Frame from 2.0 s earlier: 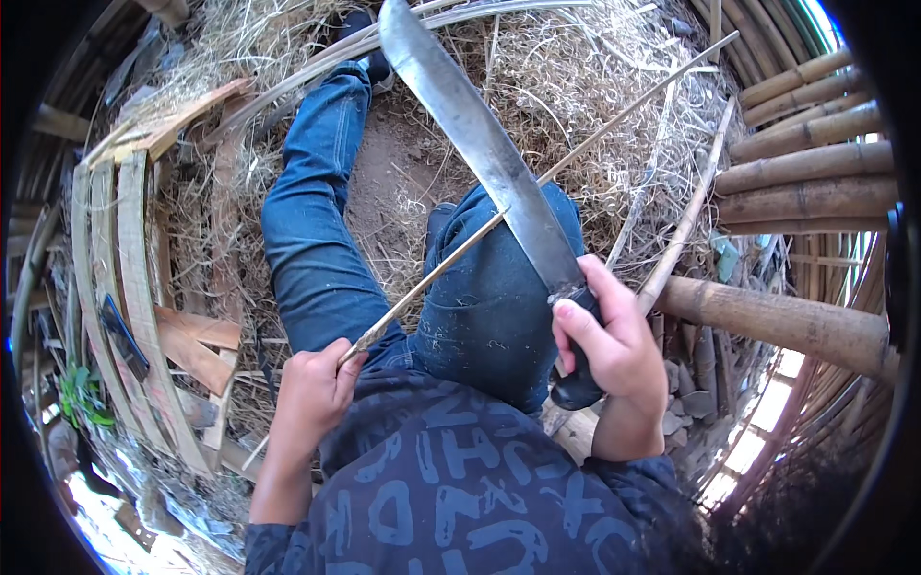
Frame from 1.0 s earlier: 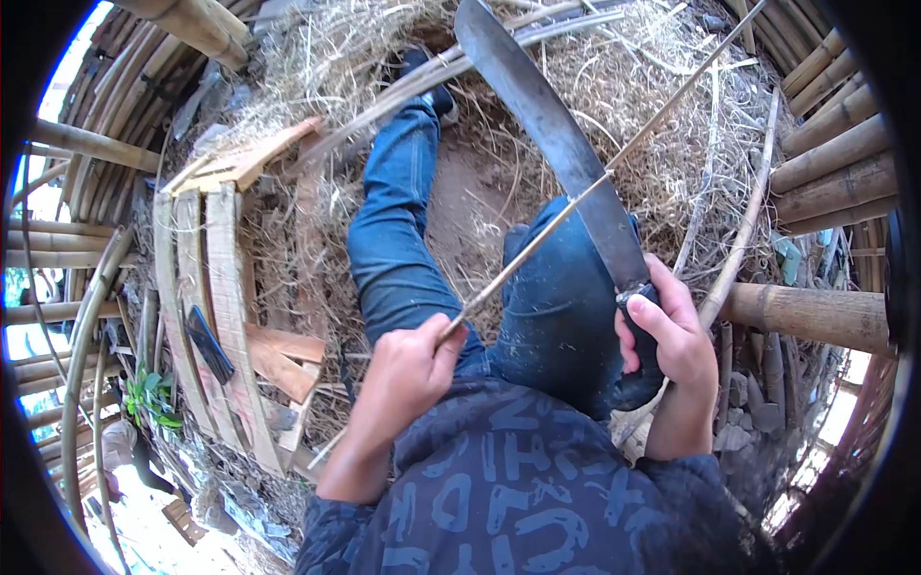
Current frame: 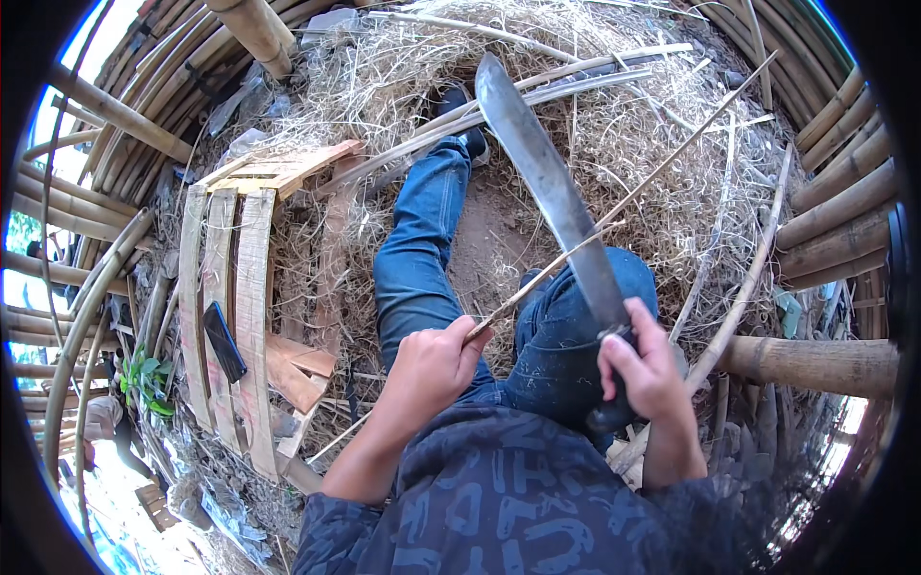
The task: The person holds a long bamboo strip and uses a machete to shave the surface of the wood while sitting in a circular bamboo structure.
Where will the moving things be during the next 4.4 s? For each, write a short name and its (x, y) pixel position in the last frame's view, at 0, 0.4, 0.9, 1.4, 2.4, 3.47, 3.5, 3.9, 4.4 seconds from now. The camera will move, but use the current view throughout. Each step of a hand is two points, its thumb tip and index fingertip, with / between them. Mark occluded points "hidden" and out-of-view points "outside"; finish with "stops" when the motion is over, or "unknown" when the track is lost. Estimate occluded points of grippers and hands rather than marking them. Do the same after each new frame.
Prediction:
machete with black handle: (574, 230) (544, 251) (547, 247) (539, 257) (537, 263) (533, 269) (533, 267) (545, 270) (518, 292)
long thin bamboo strip: (567, 256) (578, 252) (578, 248) (534, 285) (531, 284) (525, 288) (525, 287) (522, 293) (546, 281)
right hand: (602, 345)/(596, 327) (587, 362)/(573, 345) (592, 351)/(586, 339) (580, 362)/(571, 347) (587, 359)/(571, 341) (583, 362)/(565, 341) (584, 362)/(565, 341) (585, 357)/(568, 339) (572, 367)/(552, 349)

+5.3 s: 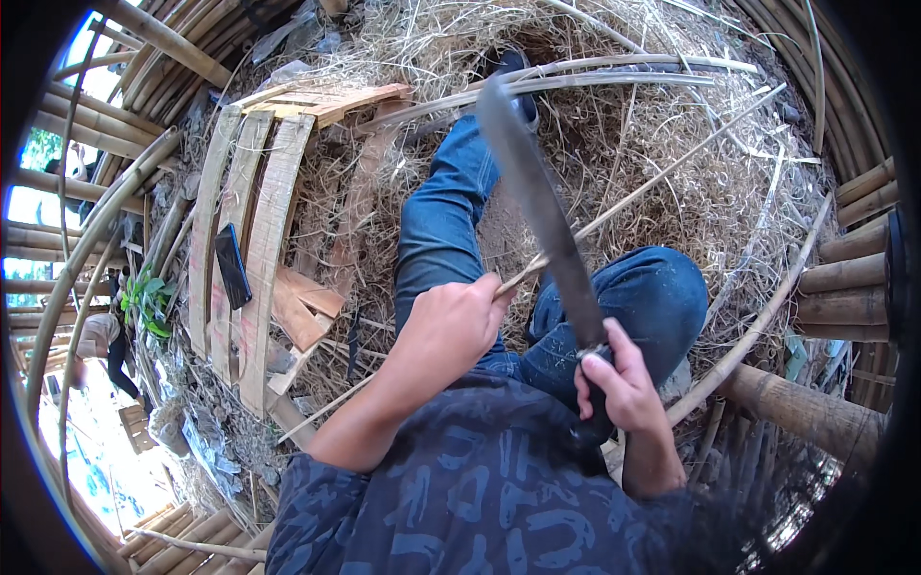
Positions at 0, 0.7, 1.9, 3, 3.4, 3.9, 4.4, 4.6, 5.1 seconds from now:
machete with black handle: (560, 252) (558, 255) (553, 265) (739, 201) (688, 196) (611, 229) (598, 258) (591, 247) (600, 249)
long thin bamboo strip: (581, 234) (577, 232) (567, 227) (570, 183) (665, 233) (707, 229) (715, 242) (722, 238) (726, 233)
left hand: (507, 294)/(488, 301) (501, 290)/(484, 298) (489, 284)/(471, 294) (473, 297)/(466, 318) (542, 301)/(526, 323) (601, 294)/(574, 306) (594, 311)/(588, 313) stops
right hand: (590, 356)/(582, 341) (595, 351)/(583, 332) (591, 351)/(577, 333) (694, 313)/(705, 284) (690, 339)/(718, 317) (664, 315)/(694, 285) (663, 319)/(689, 308) (658, 313)/(684, 312) (666, 304)/(693, 307)

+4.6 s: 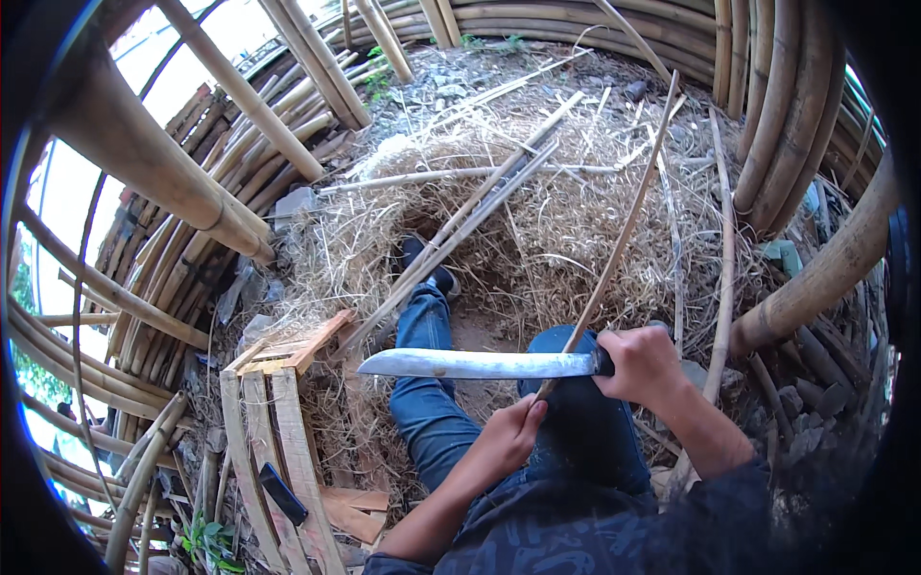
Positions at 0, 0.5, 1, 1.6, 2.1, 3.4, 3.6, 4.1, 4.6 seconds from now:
machete with black handle: (511, 367) (519, 363) (522, 359) (636, 206) (521, 349) (577, 258) (516, 347) (638, 180) (554, 345)
long thin bamboo strip: (604, 280) (604, 274) (609, 263) (585, 267) (595, 266) (610, 270) (599, 267) (591, 292) (600, 288)
left hand: (542, 404)/(544, 408) (543, 404)/(540, 411) (543, 403)/(541, 407) (528, 410)/(527, 423) (539, 402)/(536, 406) (539, 409)/(535, 421) (536, 414)/(532, 420) (525, 436)/(520, 442) (518, 442)/(512, 449)
right hand: (592, 371)/(612, 355) (595, 360)/(618, 345) (599, 356)/(622, 338) (684, 267)/(694, 265) (592, 349)/(616, 330) (648, 300)/(660, 296) (594, 336)/(612, 321) (686, 238)/(694, 237) (631, 315)/(640, 303)

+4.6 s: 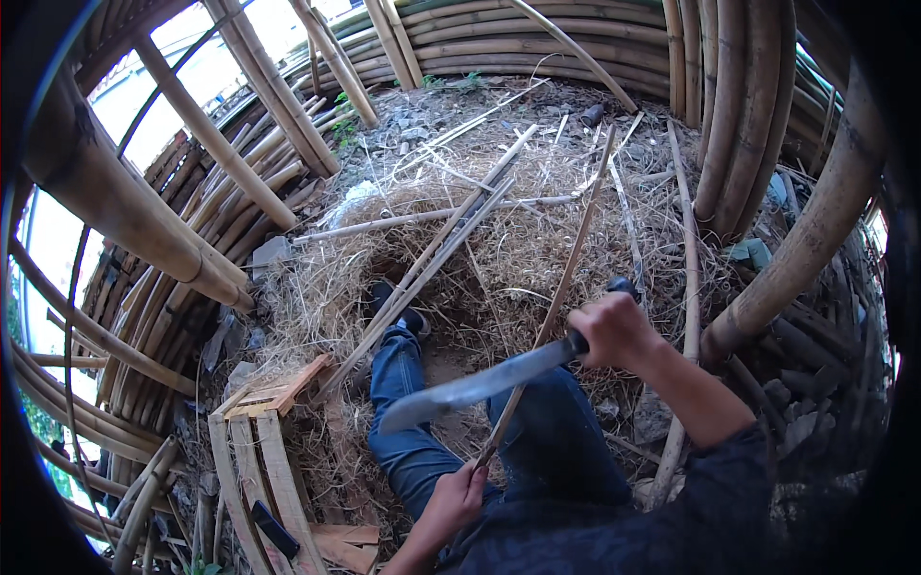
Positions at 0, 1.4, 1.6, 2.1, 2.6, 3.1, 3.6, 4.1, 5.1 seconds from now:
machete with black handle: (511, 374) (548, 268) (597, 175) (562, 235) (643, 233) (660, 302) (507, 396) (499, 386) (631, 205)
long thin bamboo strip: (551, 316) (555, 322) (553, 328) (557, 317) (602, 378) (560, 354) (563, 336) (558, 340) (546, 369)
left hand: (485, 467)/(482, 473) (458, 496)/(467, 491) (453, 503)/(459, 501) (456, 495)/(459, 493) (494, 512)/(489, 515) (492, 500)/(489, 514) (490, 483)/(488, 498) (491, 473)/(492, 476) (469, 491)/(465, 498)
right hand: (583, 338)/(591, 326) (624, 266)/(632, 259) (639, 227)/(649, 226) (632, 242)/(639, 236) (645, 286)/(649, 291) (626, 339)/(628, 349) (579, 384)/(582, 367) (577, 381)/(581, 362) (669, 263)/(677, 264)

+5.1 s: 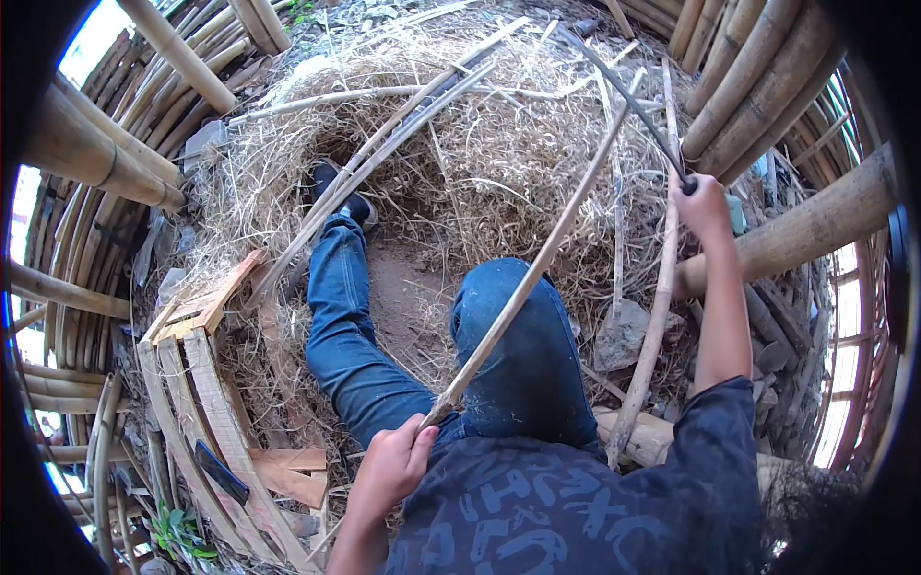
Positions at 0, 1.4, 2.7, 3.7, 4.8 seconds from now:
machete with black handle: (643, 118) (482, 255) (562, 84) (558, 137) (578, 231)
long thin bamboo strip: (530, 280) (539, 247) (531, 258) (529, 248) (511, 232)
left hand: (435, 427)/(429, 434) (423, 443)/(422, 453) (448, 443)/(452, 445) (438, 435)/(442, 430) (433, 434)/(434, 452)
right hand: (674, 191)/(681, 195) (582, 267)/(592, 255) (622, 130)/(632, 128) (631, 186)/(636, 177) (549, 270)/(554, 285)

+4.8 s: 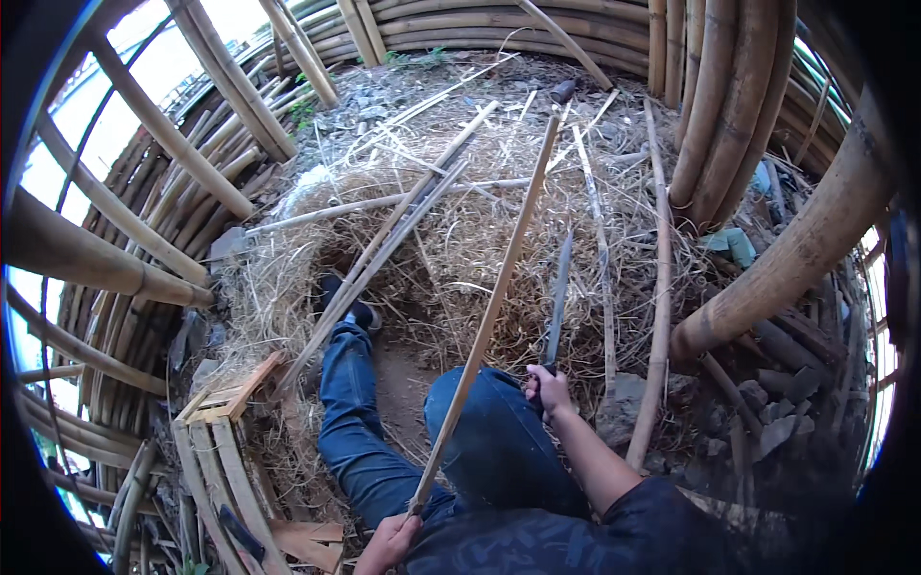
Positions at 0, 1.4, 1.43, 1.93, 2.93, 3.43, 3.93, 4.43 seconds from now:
machete with black handle: (555, 319) (428, 390) (428, 390) (437, 380) (566, 226) (532, 216) (574, 162) (600, 261)
long thin bamboo strip: (484, 333) (491, 348) (492, 348) (489, 355) (470, 407) (462, 388) (509, 388) (458, 384)
left hand: (416, 514)/(419, 529) (403, 512)/(395, 522) (401, 512)/(394, 522) (405, 517)/(397, 528) (401, 520)/(390, 528) (400, 530)/(394, 539) (418, 545)/(416, 543) (412, 552)/(416, 568)
right hand: (530, 362)/(535, 376) (513, 393)/(520, 372) (515, 392)/(522, 371) (523, 378)/(540, 364) (609, 283)/(618, 287) (594, 261)/(604, 259) (598, 206)/(607, 213) (561, 323)/(567, 327)

